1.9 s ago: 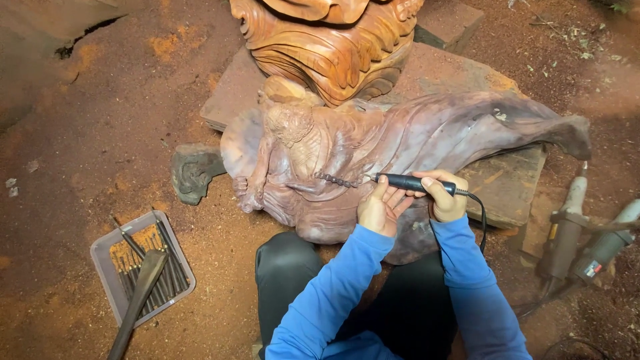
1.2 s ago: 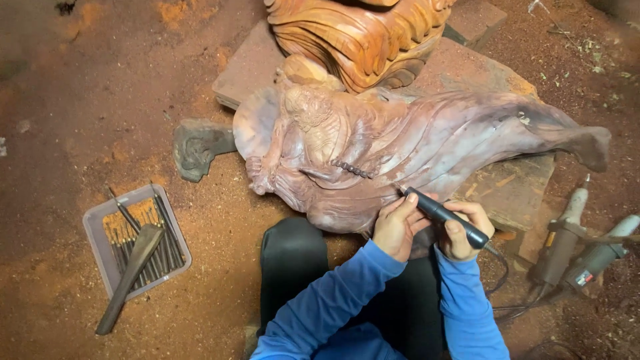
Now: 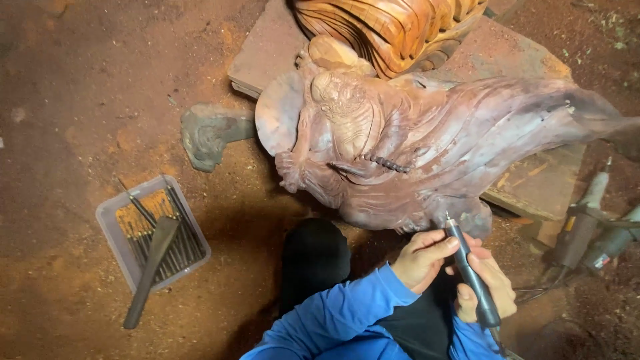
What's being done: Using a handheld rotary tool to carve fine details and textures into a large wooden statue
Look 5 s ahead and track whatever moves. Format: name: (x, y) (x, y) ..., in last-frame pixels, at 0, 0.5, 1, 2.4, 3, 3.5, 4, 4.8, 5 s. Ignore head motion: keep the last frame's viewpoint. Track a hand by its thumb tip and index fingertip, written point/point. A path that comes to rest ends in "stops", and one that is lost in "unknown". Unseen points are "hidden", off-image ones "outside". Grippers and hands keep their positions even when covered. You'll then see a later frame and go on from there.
black handheld rotary tool: (470, 272) (447, 314) (458, 337) (504, 261) (504, 251) (529, 250) (626, 201) (548, 281) (537, 284)
pinkish-brown carved wooden statue with beads: (420, 142) (420, 142) (420, 142) (422, 159) (409, 163) (426, 178) (459, 160) (492, 166) (487, 167)
left hand: (455, 243)/(470, 242) (434, 282)/(453, 285) (436, 292)/(457, 290) (254, 97)/(235, 94) (253, 141)/(249, 147) (261, 183)/(267, 183) (339, 217)/(344, 214) (391, 239)/(393, 227) (380, 250)/(386, 242)
right hand: (461, 286)/(471, 257) (433, 329)/(445, 297) (438, 343)/(448, 310) (501, 264)/(516, 248) (502, 256)/(515, 240) (523, 251)/(536, 239) (624, 194)/outside (548, 288)/(558, 270) (538, 288)/(548, 271)

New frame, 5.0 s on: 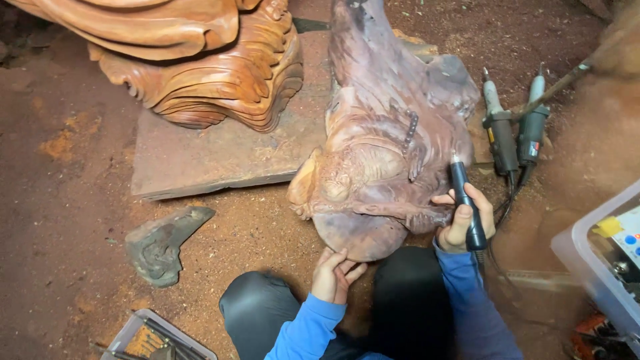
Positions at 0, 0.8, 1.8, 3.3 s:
black handheld rotary tool: (466, 203) (483, 166) (510, 144) (502, 144)
pinkish-brown carved wooden statue with beads: (390, 130) (384, 124) (405, 111) (412, 106)
left hand: (341, 254)/(345, 244) (325, 189)/(321, 195) (329, 128)/(323, 136) (349, 141)/(347, 128)
right hand: (466, 206)/(468, 186) (490, 162)/(493, 147) (509, 140)/(511, 127) (496, 139)/(500, 127)

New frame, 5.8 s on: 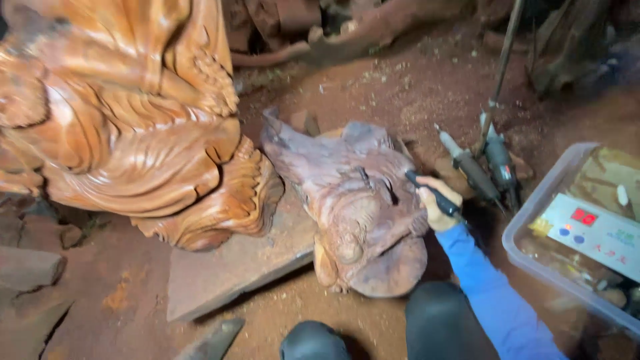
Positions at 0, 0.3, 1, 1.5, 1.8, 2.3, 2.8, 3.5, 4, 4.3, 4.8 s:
black handheld rotary tool: (434, 194) (438, 187) (344, 260) (286, 306) (256, 348) outside outside (289, 322) (280, 329) stops
pinkish-brown carved wooden statue with beads: (355, 190) (350, 191) (328, 197) (316, 201) (318, 211) (325, 221) (294, 234) stops
right hand: (422, 190)/(420, 181) (436, 184)/(430, 174) (340, 259)/(334, 247) (279, 318)/(274, 305) (247, 359)/(238, 348) outside outside (285, 341)/(276, 325) (272, 349)/(265, 335) (269, 348)/(263, 334) (266, 348)/(261, 334)

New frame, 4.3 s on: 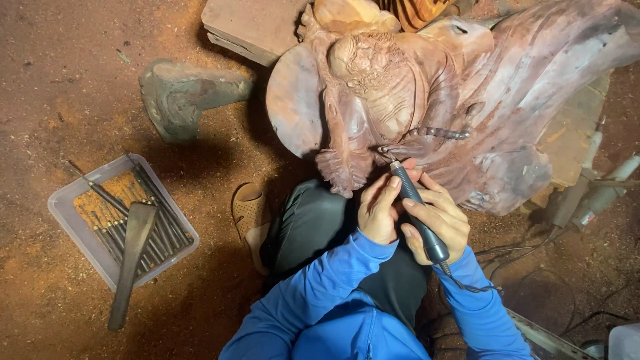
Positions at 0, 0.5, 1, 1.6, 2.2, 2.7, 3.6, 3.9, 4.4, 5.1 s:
black handheld rotary tool: (418, 212) (418, 212) (414, 210) (423, 207) (428, 210) (427, 211) (432, 215) (427, 213) (427, 212) (433, 214)
left hand: (400, 172)/(411, 167) (398, 174)/(411, 169) (396, 174)/(411, 167) (401, 171)/(413, 165) (405, 173)/(414, 167) (408, 174)/(415, 170) (411, 184)/(420, 188) (403, 182)/(417, 185) (401, 184)/(418, 188) (409, 182)/(422, 190)
right hand: (404, 224)/(402, 203) (404, 223)/(401, 202) (401, 222)/(397, 200) (412, 219)/(409, 195) (419, 217)/(417, 195) (419, 217)/(417, 196) (420, 233)/(423, 205) (416, 229)/(417, 202) (415, 226)/(417, 199) (422, 225)/(423, 200)

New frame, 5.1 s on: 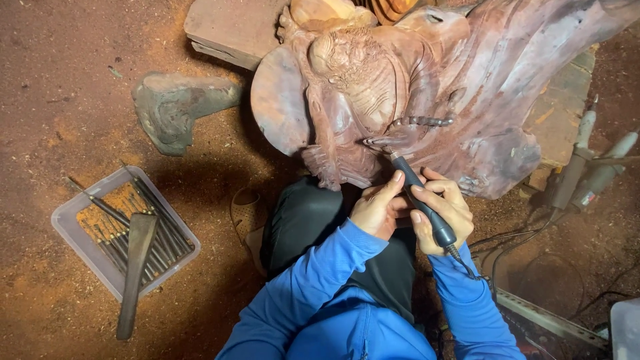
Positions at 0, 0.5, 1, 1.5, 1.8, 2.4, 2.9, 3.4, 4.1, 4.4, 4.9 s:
black handheld rotary tool: (423, 200) (425, 220) (360, 240) (378, 207) (374, 202) (373, 194) (374, 200) (373, 197) (374, 196) (375, 197) (379, 199)
left hand: (398, 171)/(412, 178) (411, 190)/(422, 192) (362, 227)/(372, 223) (375, 190)/(375, 209) (369, 181)/(372, 201) (367, 176)/(371, 190) (371, 180)/(375, 195) (372, 182)/(357, 186) (372, 180)/(363, 193) (374, 180)/(364, 197) (378, 181)/(363, 197)
right hand: (411, 211)/(411, 187) (406, 238)/(414, 212) (360, 265)/(364, 241) (374, 224)/(388, 187) (370, 219)/(385, 181) (368, 213)/(386, 176) (369, 217)/(386, 182) (369, 215)/(387, 180) (367, 213)/(389, 180) (369, 212)/(391, 181) (371, 213)/(396, 183)

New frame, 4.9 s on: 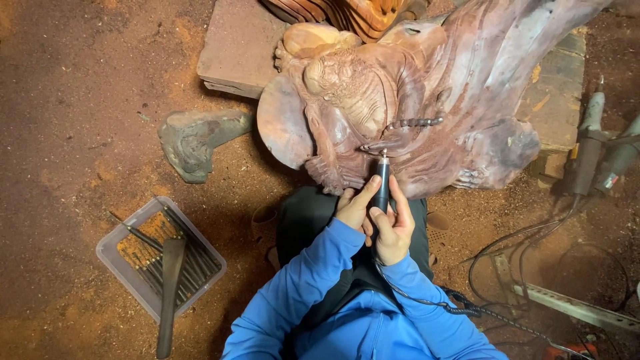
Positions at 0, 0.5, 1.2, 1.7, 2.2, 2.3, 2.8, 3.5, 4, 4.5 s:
left hand: (379, 180)/(369, 198) (376, 182)/(382, 185) (373, 171)/(374, 183) (378, 173)/(376, 184) (372, 176)/(382, 186) (373, 176)/(382, 185) (385, 169)/(363, 184) (387, 172)/(364, 184) (378, 176)/(383, 179) (372, 167)/(381, 186)
right hand: (374, 211)/(395, 179) (381, 218)/(389, 182) (377, 207)/(384, 170) (378, 206)/(386, 170) (379, 206)/(389, 172) (378, 206)/(390, 172) (379, 205)/(394, 171) (383, 205)/(401, 173) (384, 210)/(390, 174) (383, 202)/(389, 169)

